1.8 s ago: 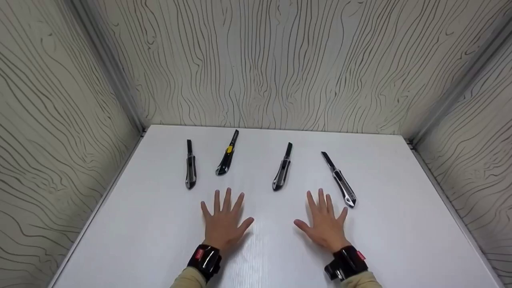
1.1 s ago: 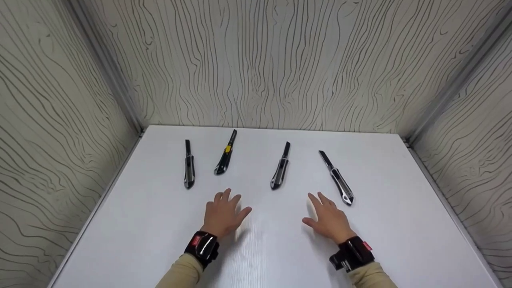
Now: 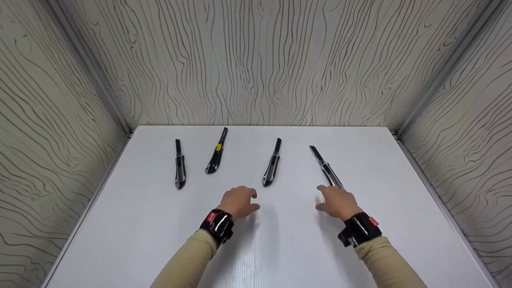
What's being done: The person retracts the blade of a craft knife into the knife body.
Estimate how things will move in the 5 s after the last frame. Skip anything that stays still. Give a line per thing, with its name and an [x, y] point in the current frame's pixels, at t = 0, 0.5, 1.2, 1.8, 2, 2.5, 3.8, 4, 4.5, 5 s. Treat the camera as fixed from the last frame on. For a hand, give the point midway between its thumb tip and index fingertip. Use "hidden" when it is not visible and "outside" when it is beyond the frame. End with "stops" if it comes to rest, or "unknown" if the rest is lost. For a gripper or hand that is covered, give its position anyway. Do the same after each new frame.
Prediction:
silver and black craft knife: [330, 175] [330, 175] [328, 173] [328, 174] [327, 174] [304, 175] [288, 191] stops
left hand: [264, 209] [274, 209] [277, 212] [275, 213] [275, 212] [290, 204] [293, 205] [295, 207] [296, 221] [296, 222]
right hand: [324, 205] [345, 202] [341, 196] [339, 196] [336, 198] [316, 198] [295, 188] stops

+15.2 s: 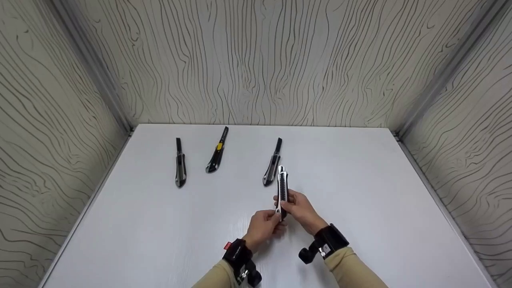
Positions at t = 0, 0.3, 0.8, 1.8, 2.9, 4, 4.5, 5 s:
silver and black craft knife: [282, 194] [283, 193] [284, 193] [299, 194] [331, 195] stops
left hand: [289, 222] [289, 222] [291, 222] [305, 225] [334, 224] [310, 216] [287, 207] [268, 189]
right hand: [286, 204] [286, 204] [289, 205] [305, 207] [338, 207] [343, 209] [326, 198] [299, 199]

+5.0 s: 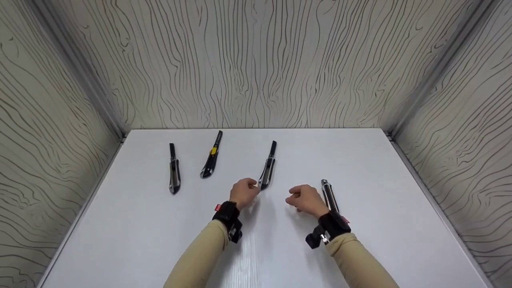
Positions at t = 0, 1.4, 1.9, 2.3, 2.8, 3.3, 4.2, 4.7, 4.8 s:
silver and black craft knife: [268, 169] [269, 168] [267, 170] [262, 168] [267, 177] [277, 189] [281, 193] [277, 196] [277, 196]
left hand: [264, 193] [274, 189] [273, 190] [267, 187] [272, 196] [282, 209] [286, 217] [282, 223] [282, 223]
right hand: [294, 202] [293, 204] [295, 207] [293, 205] [291, 200] [290, 189] [287, 191] [282, 189] [282, 189]

